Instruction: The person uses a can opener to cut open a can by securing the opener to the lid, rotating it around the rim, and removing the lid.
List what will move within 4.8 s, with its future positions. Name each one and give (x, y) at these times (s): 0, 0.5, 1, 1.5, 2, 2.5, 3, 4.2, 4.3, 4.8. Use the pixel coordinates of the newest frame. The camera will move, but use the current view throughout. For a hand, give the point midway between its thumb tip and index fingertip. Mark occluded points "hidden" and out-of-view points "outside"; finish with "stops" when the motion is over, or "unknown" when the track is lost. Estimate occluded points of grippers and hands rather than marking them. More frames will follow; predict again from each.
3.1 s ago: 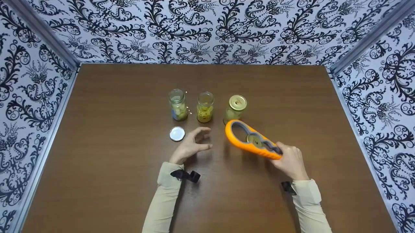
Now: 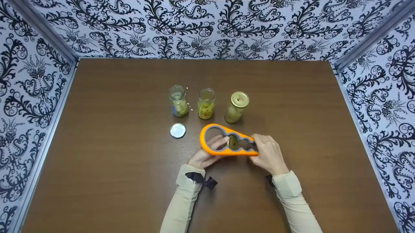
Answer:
orange jar opener: (229, 141) (229, 145) (235, 140) (241, 139) (242, 140) (244, 141) (246, 140) (259, 139) stops
gold jar lid with white underside: (233, 142) (231, 145) (224, 142) (212, 142) (208, 132) (209, 131) (210, 131) (203, 130) stops
left hand: (232, 140) (234, 144) (227, 144) (218, 141) (215, 133) (212, 132) (213, 131) (232, 119) (233, 119) (237, 114)
right hand: (252, 148) (255, 147) (261, 146) (267, 147) (267, 149) (268, 151) (270, 151) (282, 152) stops

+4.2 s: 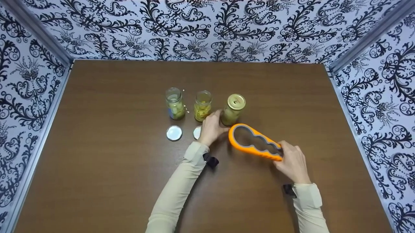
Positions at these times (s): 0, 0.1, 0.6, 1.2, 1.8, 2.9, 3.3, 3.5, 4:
orange jar opener: (255, 142) (255, 142) (257, 143) (258, 144) (262, 143) (276, 123) (269, 119) (260, 122) (242, 130)
gold jar lid with white underside: (236, 102) (236, 102) (236, 102) (236, 102) (235, 105) (233, 118) (237, 126) (240, 128) (243, 131)
glass jar of pale pickles: (232, 112) (232, 112) (232, 111) (232, 111) (232, 113) (230, 125) (234, 133) (235, 135) (238, 139)
left hand: (228, 122) (229, 121) (234, 117) (236, 115) (236, 118) (234, 132) (237, 137) (238, 141) (241, 145)
right hand: (278, 154) (278, 155) (279, 156) (278, 157) (283, 157) (296, 141) (289, 136) (284, 137) (269, 137)

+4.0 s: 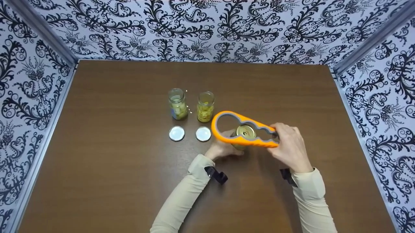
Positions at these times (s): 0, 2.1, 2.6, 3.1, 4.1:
orange jar opener: (245, 131) (241, 142) (241, 149) (241, 161) (263, 133)
gold jar lid with white underside: (246, 133) (244, 143) (245, 148) (246, 157) (266, 135)
right hand: (272, 139) (267, 147) (266, 146) (261, 141) (285, 139)

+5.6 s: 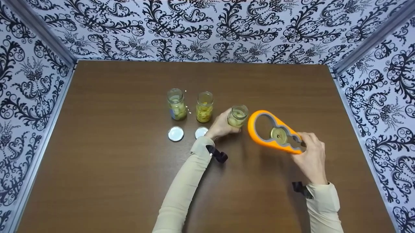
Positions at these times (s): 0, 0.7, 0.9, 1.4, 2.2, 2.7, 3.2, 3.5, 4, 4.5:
orange jar opener: (276, 133) (276, 134) (274, 134) (272, 136) (267, 139) (259, 143) (248, 152) (244, 154) (239, 159) (237, 158)
gold jar lid with white underside: (279, 136) (278, 136) (278, 137) (275, 139) (270, 141) (262, 145) (250, 153) (247, 155) (242, 159) (240, 158)
glass jar of pale pickles: (237, 116) (238, 107) stops
left hand: (241, 123) (241, 115) (240, 113) (237, 112) (233, 133) (236, 145) (243, 152) (244, 155) (242, 160) (239, 158)
right hand: (294, 145) (292, 145) (291, 146) (289, 149) (284, 150) (277, 152) (265, 155) (262, 156) (256, 157) (253, 156)

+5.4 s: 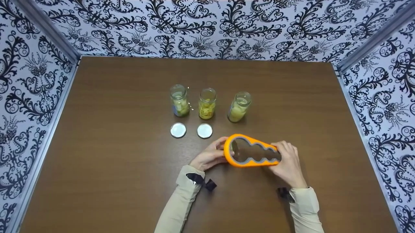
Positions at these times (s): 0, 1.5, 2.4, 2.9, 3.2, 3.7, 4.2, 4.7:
orange jar opener: (252, 151) (273, 144) (275, 143) (274, 141) (272, 139) (269, 137) (269, 135) (264, 134)
gold jar lid with white underside: (233, 150) (233, 133) stops
left hand: (235, 150) (237, 137) (239, 136) (238, 136) (234, 141) (224, 150) (213, 153) (207, 156)
right hand: (269, 156) (292, 161) (294, 160) (294, 159) (292, 156) (288, 153) (286, 151) (282, 151)

